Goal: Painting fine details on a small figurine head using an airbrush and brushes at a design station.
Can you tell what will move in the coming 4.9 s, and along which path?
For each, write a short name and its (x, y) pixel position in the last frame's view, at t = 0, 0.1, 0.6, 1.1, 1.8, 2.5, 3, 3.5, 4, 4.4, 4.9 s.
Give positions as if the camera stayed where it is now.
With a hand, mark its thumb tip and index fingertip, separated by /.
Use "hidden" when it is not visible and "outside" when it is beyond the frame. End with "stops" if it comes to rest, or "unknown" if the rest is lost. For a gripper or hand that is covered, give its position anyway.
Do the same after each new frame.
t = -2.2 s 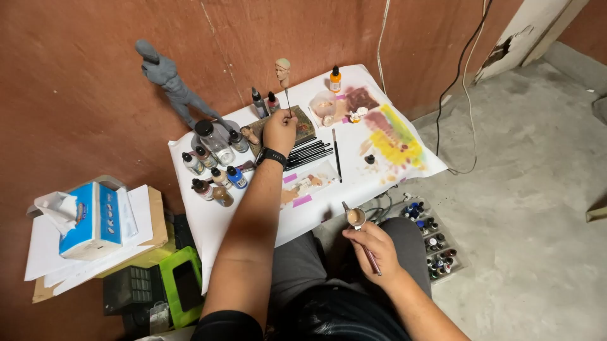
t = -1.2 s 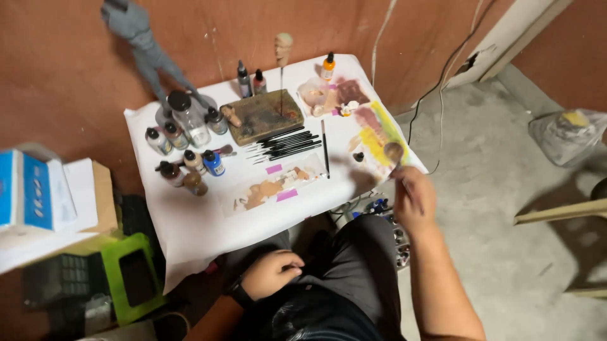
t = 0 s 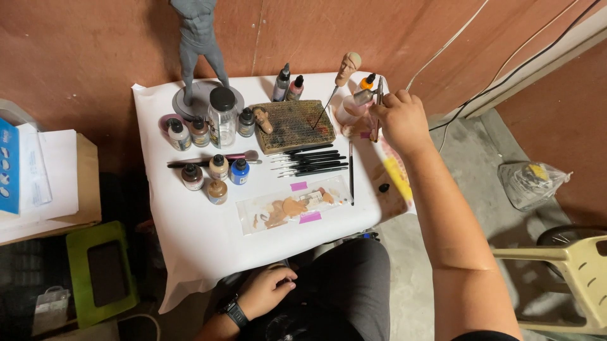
airbrush with metal cup and maroon handle: (377, 102) (377, 103) (375, 106) (387, 109) (408, 111) (408, 111) (407, 113) (407, 112) (400, 104) (403, 103) (406, 103)
left hand: (293, 285)/(296, 279) (293, 285)/(296, 279) (292, 284)/(296, 279) (292, 284)/(296, 278) (288, 283)/(293, 278) (288, 282)/(293, 278) (288, 281)/(293, 278) (407, 246)/(407, 242) (437, 118)/(429, 122) (436, 123)/(427, 122) (443, 125)/(430, 121)
right hand: (382, 118)/(374, 112) (380, 117)/(375, 114) (376, 120)/(369, 112) (397, 126)/(386, 119) (405, 110)/(403, 111) (404, 110)/(407, 115) (402, 110)/(401, 113) (400, 112)/(401, 108) (391, 110)/(392, 103) (427, 126)/(428, 120) (400, 107)/(401, 102)

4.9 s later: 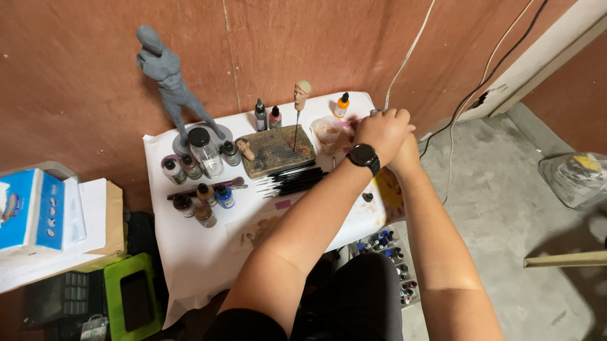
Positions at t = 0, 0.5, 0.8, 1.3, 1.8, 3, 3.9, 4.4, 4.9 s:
airbrush with metal cup and maroon handle: (376, 114) (386, 125) (383, 126) (387, 128) (394, 128) (389, 127) (393, 134) (388, 135) (429, 149)
left hand: (412, 129)/(397, 127) (379, 301)/(366, 285) (361, 311)/(350, 297) (364, 307)/(353, 294) (361, 306)/(350, 294) (359, 305)/(348, 293) stops
right hand: (374, 118)/(374, 113) (384, 125)/(383, 125) (380, 126)/(383, 127) (383, 130)/(383, 126) (390, 129)/(390, 124) (385, 127)/(385, 123) (388, 136)/(388, 131) (382, 134)/(386, 135) (424, 154)/(418, 150)

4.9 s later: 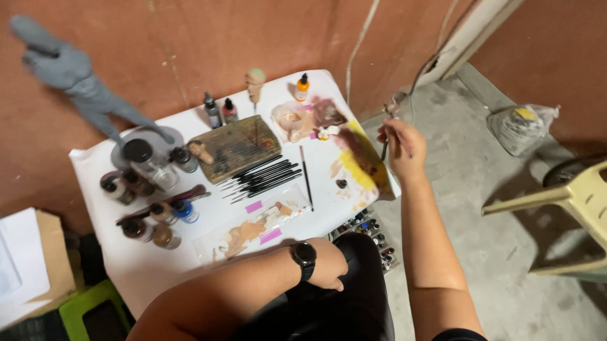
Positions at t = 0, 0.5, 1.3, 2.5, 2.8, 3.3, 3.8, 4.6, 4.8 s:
airbrush with metal cup and maroon handle: (393, 123) (417, 211) (388, 136) (348, 116) (348, 118) (345, 119) (350, 117) (397, 161) (392, 203)
left hand: (343, 289)/(327, 277) (341, 283)/(325, 273) (287, 298)/(291, 300) (288, 296)/(291, 296) (288, 295)/(291, 296) (288, 296)/(291, 296) (289, 297)/(290, 299) (167, 272)/(172, 266) (126, 222)/(127, 209)
right hand: (389, 128)/(383, 125) (411, 208)/(403, 200) (381, 135)/(383, 127) (347, 117)/(345, 113) (346, 119)/(344, 114) (343, 121)/(342, 116) (346, 118)/(345, 116) (387, 158)/(382, 153) (381, 201)/(375, 197)

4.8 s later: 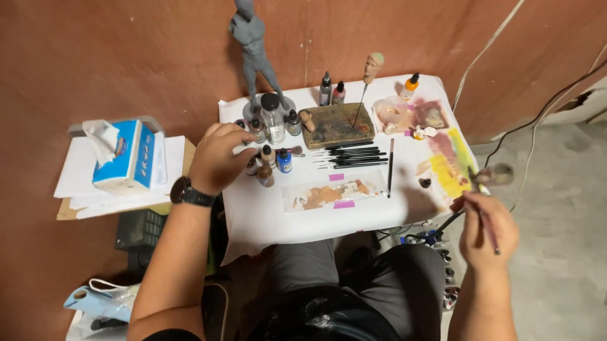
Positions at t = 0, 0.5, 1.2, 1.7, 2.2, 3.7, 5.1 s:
airbrush with metal cup and maroon handle: (484, 207) (444, 246) (412, 255) (405, 258) (386, 264) (388, 262) (383, 265)
beige paint dropper bottle: (268, 156) (268, 155) (285, 215) (285, 215) (330, 254) (369, 269) (365, 268)
left hand: (252, 150)/(255, 141) (269, 153)/(270, 145) (284, 215)/(284, 204) (292, 217)/(287, 206) (337, 263)/(337, 242) (368, 281)/(374, 252) (371, 276)/(373, 251)
right hand: (471, 202)/(466, 196) (429, 242)/(426, 236) (396, 258)/(396, 248) (390, 260)/(388, 251) (372, 269)/(370, 261) (370, 277)/(373, 262) (369, 267)/(376, 265)

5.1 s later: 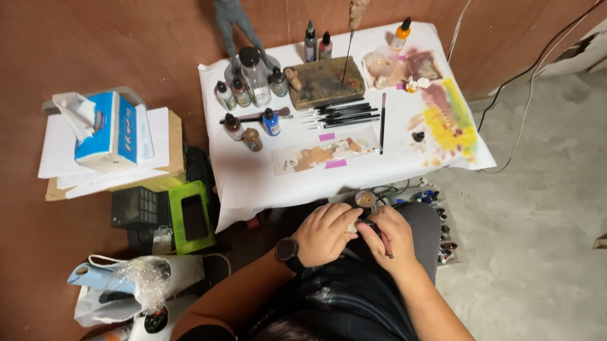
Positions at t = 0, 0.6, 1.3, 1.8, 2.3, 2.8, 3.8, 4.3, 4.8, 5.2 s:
airbrush with metal cup and maroon handle: (373, 222) (388, 222) (405, 227) (402, 217) (389, 221) (405, 230) (396, 230) stops
beige paint dropper bottle: (355, 226) (252, 169) (261, 166) stops
clear plastic bottle: (256, 81) (256, 81) (256, 82) (291, 178) (350, 230) (339, 252) (358, 189) stops
wide black screw cap: (249, 56) (249, 56) (249, 56) (307, 169) (380, 230) (404, 247) (394, 242) stops
left hand: (360, 233)/(362, 209) (268, 173)/(257, 156) (265, 83)/(255, 71) (306, 189)/(306, 156) (359, 241)/(362, 211) (351, 261)/(354, 255) (357, 197)/(374, 173) (355, 190)/(377, 173) (355, 185)/(378, 174) (354, 184)/(377, 174)
right hand: (359, 225)/(366, 223) (376, 224)/(371, 223) (394, 229)/(388, 225) (382, 225)/(383, 215) (371, 233)/(378, 226) (400, 263)/(385, 232) (377, 251)/(381, 232) stops

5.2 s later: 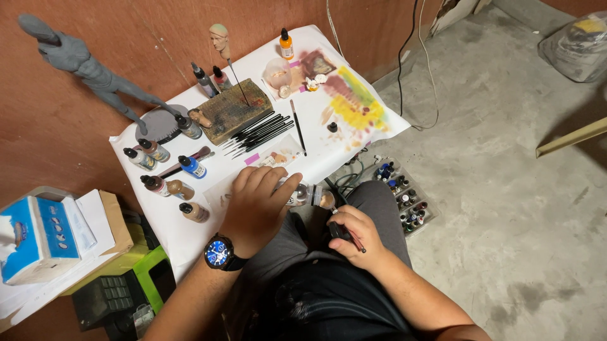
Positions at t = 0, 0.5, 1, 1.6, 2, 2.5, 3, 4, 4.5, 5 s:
airbrush with metal cup and maroon handle: (340, 219) (346, 220) (342, 213) (345, 205) (336, 204) (339, 209) (345, 217) (345, 220) (346, 216) (346, 215)
clear plastic bottle: (293, 194) (294, 198) (307, 236) (315, 232) (300, 231) (152, 235) (161, 208) stops
wide black screw cap: (339, 230) (343, 231) (335, 227) (339, 217) (318, 217) (126, 229) (140, 198) stops
left hand: (286, 193)/(297, 177) (304, 207)/(298, 176) (325, 247)/(320, 212) (333, 242)/(319, 212) (321, 236)/(299, 209) (162, 231)/(125, 224) (177, 207)/(146, 199) (167, 238)/(158, 232) (268, 265)/(275, 267) (283, 252)/(287, 261)
right hand: (329, 244)/(330, 226) (337, 246)/(333, 225) (333, 244)/(329, 213) (334, 227)/(340, 212) (333, 228)/(331, 211) (337, 221)/(327, 219) (345, 233)/(333, 228) stops

